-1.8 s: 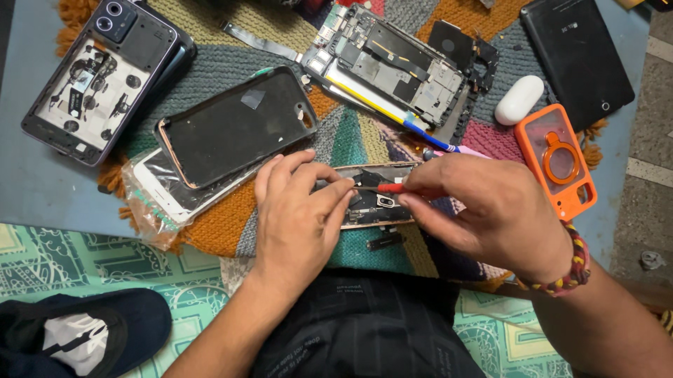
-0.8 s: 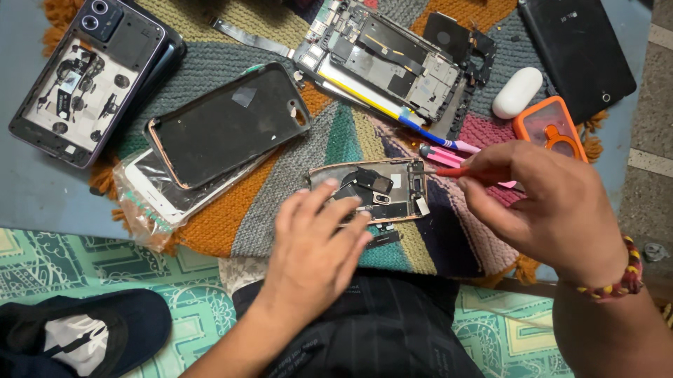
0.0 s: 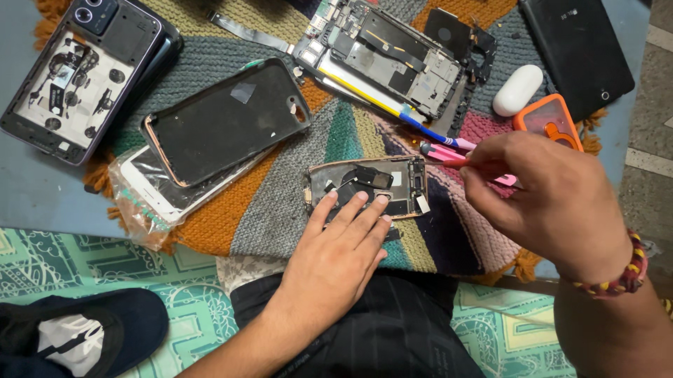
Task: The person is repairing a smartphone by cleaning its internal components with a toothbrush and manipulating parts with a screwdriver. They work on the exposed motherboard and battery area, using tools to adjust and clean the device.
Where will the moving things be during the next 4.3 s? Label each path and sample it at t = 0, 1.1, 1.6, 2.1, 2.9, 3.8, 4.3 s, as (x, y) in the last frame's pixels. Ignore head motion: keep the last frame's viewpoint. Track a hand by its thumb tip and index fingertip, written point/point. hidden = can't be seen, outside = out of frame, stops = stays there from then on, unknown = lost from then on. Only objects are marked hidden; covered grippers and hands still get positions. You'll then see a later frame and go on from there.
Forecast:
red precision screwdriver: (463, 164) (446, 160) (447, 163) (451, 165) (451, 163) hidden hidden
right hand: (467, 172)/(480, 155) (446, 173)/(467, 161) (452, 171)/(471, 162) (456, 172)/(473, 162) (456, 164)/(478, 154) (455, 154)/(493, 159) (442, 165)/(476, 159)

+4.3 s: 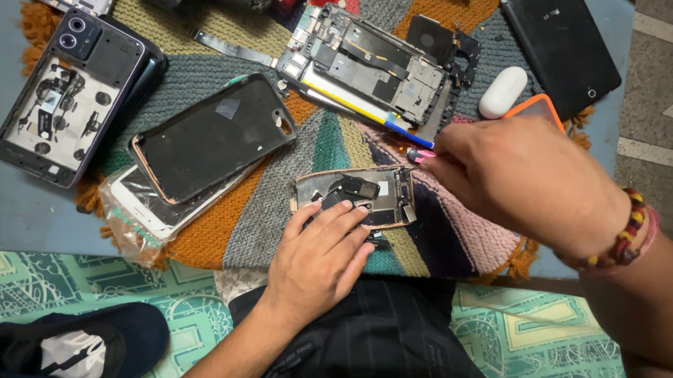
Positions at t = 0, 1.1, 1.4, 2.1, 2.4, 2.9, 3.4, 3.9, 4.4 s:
right hand: (423, 169)/(457, 162) (425, 177)/(472, 175) (430, 181)/(451, 171) (428, 183)/(439, 171) (435, 176)/(456, 164) (427, 180)/(427, 156) (427, 181)/(425, 159) (428, 185)/(421, 152) (434, 182)/(428, 156)

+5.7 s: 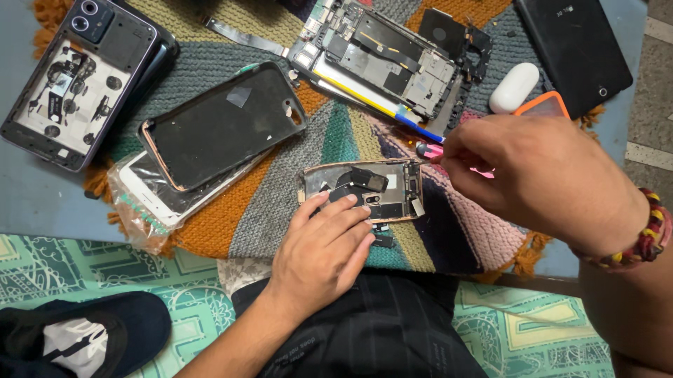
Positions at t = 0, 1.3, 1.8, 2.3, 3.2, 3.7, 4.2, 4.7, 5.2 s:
red precision screwdriver: (440, 161) (436, 159) (437, 158) (436, 158) (445, 159) (437, 162) (386, 183) (378, 190) (419, 166)
left hand: (370, 241)/(369, 228) (369, 240)/(370, 228) (369, 240)/(369, 229) (369, 240)/(370, 229) (369, 240)/(368, 228) (369, 240)/(368, 229) (326, 213)/(323, 202) (328, 204)/(327, 193) (318, 199)/(323, 176)
right hand: (445, 171)/(458, 158) (448, 172)/(445, 146) (452, 176)/(438, 147) (448, 173)/(443, 143) (440, 177)/(436, 151) (443, 180)/(456, 164) (398, 197)/(399, 180) (393, 205)/(395, 188) (433, 178)/(436, 161)

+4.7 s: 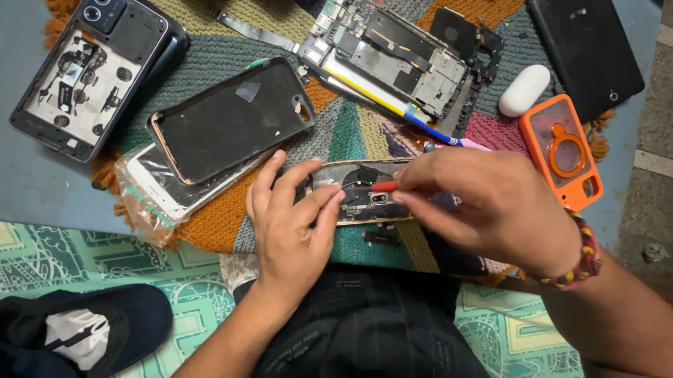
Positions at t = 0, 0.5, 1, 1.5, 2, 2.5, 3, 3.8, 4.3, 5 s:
red precision screwdriver: (389, 187) (430, 165) (451, 162) (449, 161) (447, 160) (446, 159) (446, 164) (397, 185) (456, 171) (515, 210)
left hand: (337, 201)/(336, 189) (327, 195)/(332, 172) (358, 217)/(352, 201) (358, 218)/(352, 200) (358, 217)/(351, 200) (358, 218)/(351, 200) (357, 217)/(351, 199) (342, 200)/(340, 191) (347, 207)/(343, 193) (373, 228)/(367, 210)
right hand: (403, 203)/(406, 185) (444, 177)/(448, 160) (457, 173)/(465, 160) (457, 167)/(467, 156) (454, 175)/(457, 159) (450, 172)/(456, 147) (454, 183)/(451, 159) (411, 205)/(408, 184) (468, 186)/(471, 167) (496, 216)/(518, 191)

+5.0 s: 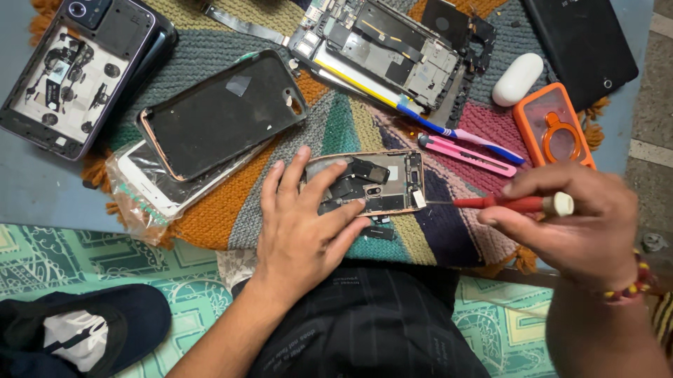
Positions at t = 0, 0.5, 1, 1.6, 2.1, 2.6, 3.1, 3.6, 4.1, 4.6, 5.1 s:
red precision screwdriver: (507, 204) (496, 201) (479, 195) (478, 193) hidden hidden hidden (439, 198) (383, 215) (395, 204) (504, 195)
left hand: (366, 225)/(359, 206) (364, 225)/(358, 208) (363, 225)/(358, 209) (363, 225)/(357, 209) (481, 363)/(479, 346) (508, 355)/(512, 333) (465, 323)/(472, 311) (360, 216)/(357, 194) (356, 214)/(353, 189) (354, 213)/(351, 190) (360, 212)/(353, 192)
right hand: (488, 210)/(509, 184) (484, 203)/(498, 191) (461, 196)/(478, 186) (461, 193)/(475, 187) (491, 186)/(499, 175) (477, 188)/(486, 174) (509, 182)/(511, 167) (434, 203)/(427, 189) (398, 216)/(365, 192) (391, 214)/(382, 199) (476, 190)/(472, 179)

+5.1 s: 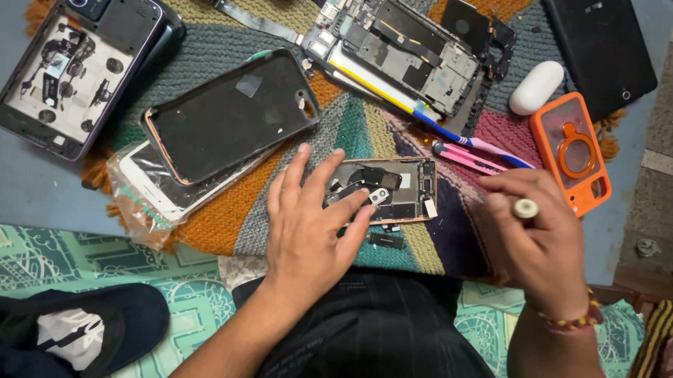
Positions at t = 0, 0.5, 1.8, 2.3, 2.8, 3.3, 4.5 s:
red precision screwdriver: (519, 206) (481, 197) (496, 205) stops
pink utility knife: (475, 162) (475, 162) (569, 200) (548, 156) (548, 165) stops
blue and pink toothbrush: (470, 141) (470, 141) (470, 141) (470, 141) (543, 128) (403, 225) (424, 235)
opened rose-gold phone chassis: (376, 191) (377, 194) (379, 189) (382, 190) (380, 187) (385, 191) (398, 194)
left hand: (370, 216)/(364, 196) (369, 211)/(368, 197) (375, 220)/(375, 199) (341, 214)/(359, 190) (335, 210)/(350, 187) (370, 233)/(356, 168) (366, 229)/(353, 162)
right hand: (490, 198)/(486, 187) (480, 210)/(489, 187) (611, 186)/(584, 197) (507, 151)/(527, 126) (518, 173)/(527, 150) (446, 261)/(412, 228) (454, 259)/(417, 228)

